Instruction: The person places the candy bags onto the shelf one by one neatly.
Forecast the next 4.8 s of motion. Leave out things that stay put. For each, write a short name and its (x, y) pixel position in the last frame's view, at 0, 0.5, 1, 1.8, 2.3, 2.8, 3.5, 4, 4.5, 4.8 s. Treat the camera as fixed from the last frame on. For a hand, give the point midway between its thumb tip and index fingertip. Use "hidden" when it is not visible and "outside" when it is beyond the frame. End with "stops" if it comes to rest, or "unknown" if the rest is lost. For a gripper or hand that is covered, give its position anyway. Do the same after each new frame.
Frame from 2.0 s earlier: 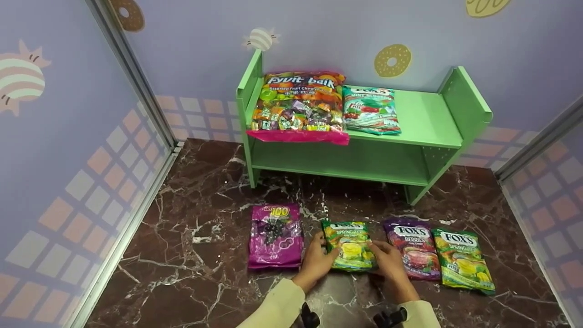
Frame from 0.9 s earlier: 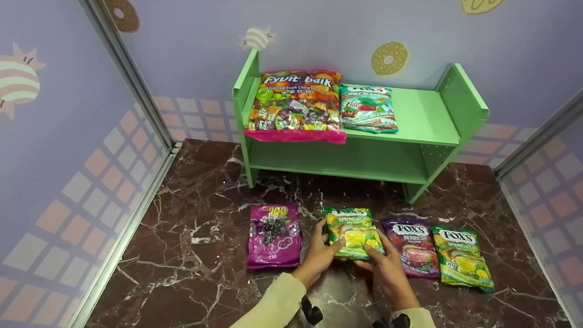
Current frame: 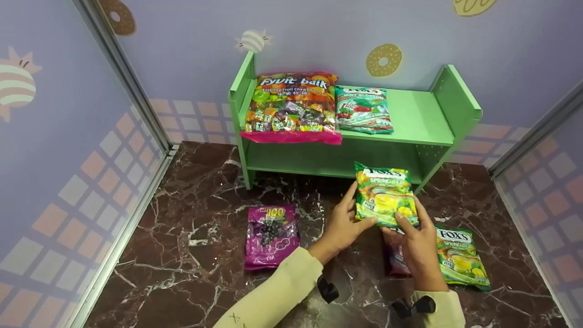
green and yellow Fox's candy bag: (385, 196) (402, 184) (415, 172) (423, 147) (426, 140) (425, 131) (423, 122) (422, 116) (422, 112) (423, 111)
left hand: (363, 195) (378, 183) (389, 170) (401, 148) (402, 141) (401, 143) (387, 169) (374, 173) (365, 176) (359, 177)
right hand: (402, 199) (419, 189) (432, 176) (441, 150) (438, 146) (439, 141) (435, 129) (431, 125) stops

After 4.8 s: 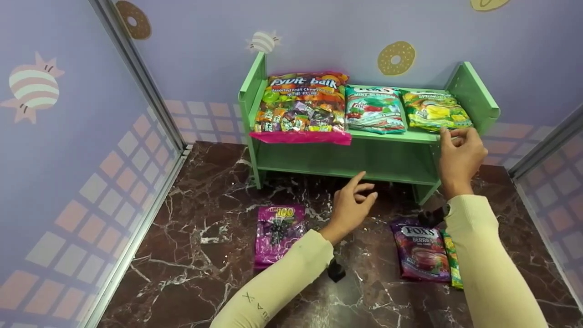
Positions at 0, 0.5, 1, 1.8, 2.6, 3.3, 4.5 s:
left hand: (369, 178) (353, 178) (337, 181) (313, 187) (286, 201) (264, 217) (259, 232)
right hand: (442, 127) (415, 146) (381, 165) (344, 190) (319, 210) (303, 227) (299, 232)

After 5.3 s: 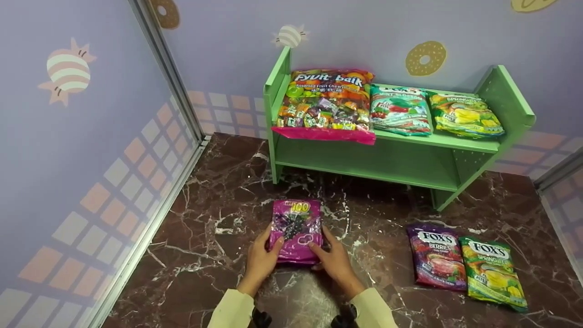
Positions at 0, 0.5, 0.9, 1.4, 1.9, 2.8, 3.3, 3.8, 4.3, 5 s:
magenta Lot 100 candy bag: (296, 231) (299, 223) (302, 214) (308, 200) (315, 188) (326, 173) (329, 169) (328, 167) (326, 162) (319, 159)
right hand: (314, 229) (317, 222) (321, 213) (326, 201) (334, 188) (345, 171) (346, 172) (345, 172) (342, 168) (336, 164)

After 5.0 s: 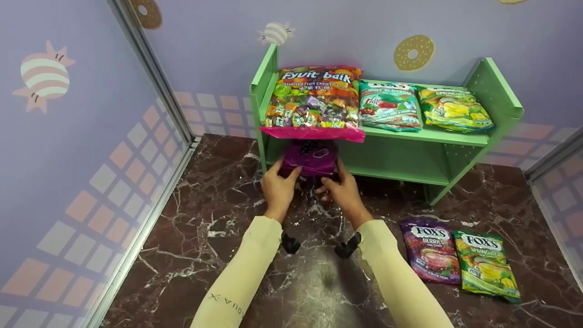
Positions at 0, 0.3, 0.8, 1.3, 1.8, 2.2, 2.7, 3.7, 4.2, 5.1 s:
magenta Lot 100 candy bag: (310, 158) (307, 156) (302, 155) (297, 153) stops
left hand: (291, 156) (288, 155) (283, 154) (276, 153) (277, 153) (284, 157) (302, 167) (342, 193) (356, 205) (382, 236)
right hand: (327, 162) (325, 160) (320, 159) (315, 159) (320, 155) (331, 163) (347, 176) (383, 198) (408, 205) (445, 234)

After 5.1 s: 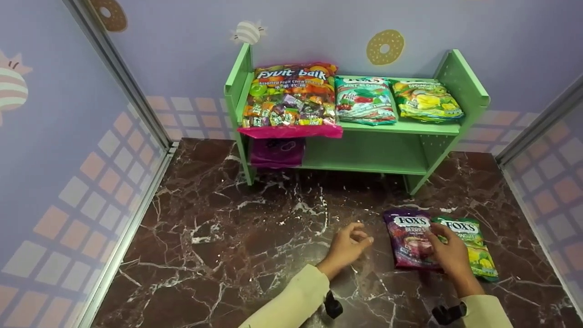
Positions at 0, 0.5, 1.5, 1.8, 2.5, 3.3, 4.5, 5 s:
purple Fox's Berries candy bag: (413, 240) (413, 239) (393, 239) (384, 238) (385, 239) (380, 237) (374, 229) (372, 217)
left hand: (366, 229) (369, 239) (360, 240) (359, 240) (360, 239) (359, 238) (355, 231) (352, 222)
right hand: (425, 222) (426, 230) (402, 234) (393, 234) (408, 240) (394, 240) (389, 230) (387, 222)

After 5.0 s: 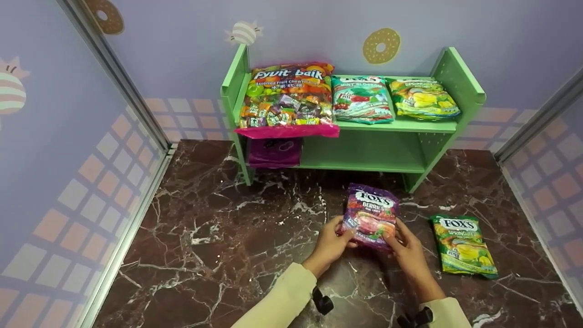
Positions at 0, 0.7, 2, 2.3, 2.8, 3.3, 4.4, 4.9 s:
purple Fox's Berries candy bag: (370, 216) (365, 204) (338, 181) (337, 178) (335, 175) (333, 172) (335, 166) (335, 161)
left hand: (350, 221) (344, 210) (319, 189) (318, 184) (311, 184) (310, 187) (316, 183) (315, 176)
right hand: (386, 221) (381, 209) (354, 182) (352, 184) (350, 181) (351, 184) (349, 180) (349, 175)

